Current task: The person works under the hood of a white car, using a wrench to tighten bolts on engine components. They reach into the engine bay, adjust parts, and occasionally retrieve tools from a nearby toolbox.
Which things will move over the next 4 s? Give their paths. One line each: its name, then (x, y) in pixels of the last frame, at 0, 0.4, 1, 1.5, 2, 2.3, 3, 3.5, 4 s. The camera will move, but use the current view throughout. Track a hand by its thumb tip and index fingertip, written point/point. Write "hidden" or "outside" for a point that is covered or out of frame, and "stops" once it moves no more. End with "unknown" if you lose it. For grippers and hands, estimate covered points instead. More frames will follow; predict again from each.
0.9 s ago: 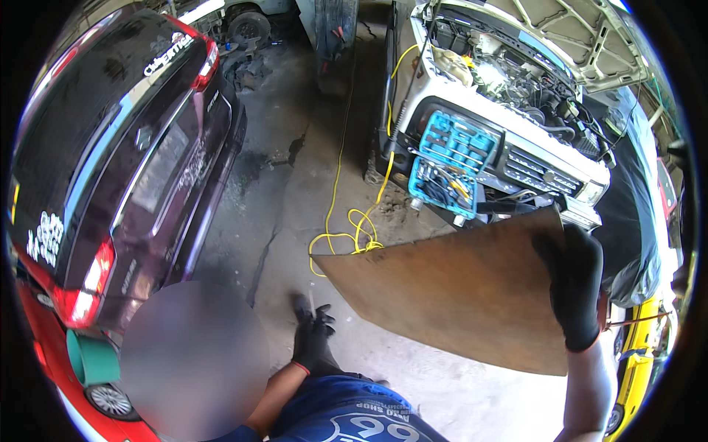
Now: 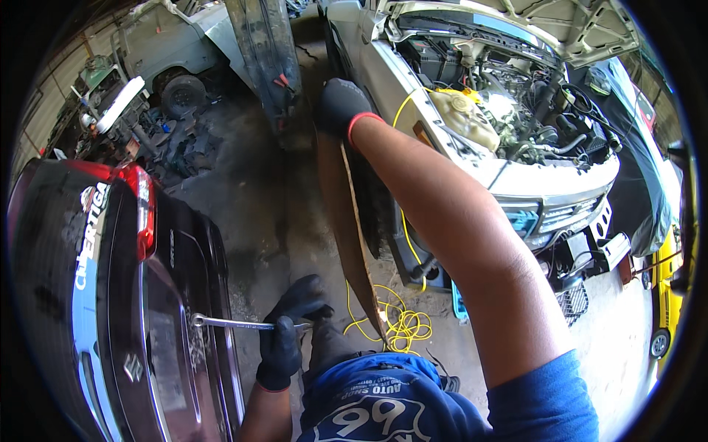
brown wooden board: (343, 221) (331, 150) (352, 124) (360, 147) (365, 107) stops
silver combination wrench: (252, 325) (324, 173) (382, 103) (353, 89) (342, 348) (409, 355) (566, 290) (635, 226) (595, 166)
black metal mesh step platform: (572, 301) (572, 301) (572, 301) (572, 301) (572, 301) (558, 309) (536, 328) (505, 359) (505, 359)
left hand: (282, 319)/(322, 299) (338, 186)/(351, 181) (373, 107)/(367, 115) (349, 104)/(356, 97) (339, 362)/(339, 358) (410, 367)/(406, 369) (574, 289)/(571, 287) (609, 227)/(607, 210) (529, 167)/(519, 168)
right hand: (313, 115)/(324, 106) (330, 89)/(334, 95) (416, 275)/(421, 273) (421, 418)/(414, 421) (494, 395)/(488, 398) (522, 359)/(523, 366) (544, 339)/(546, 341) (635, 226)/(630, 224) (606, 171)/(596, 175)

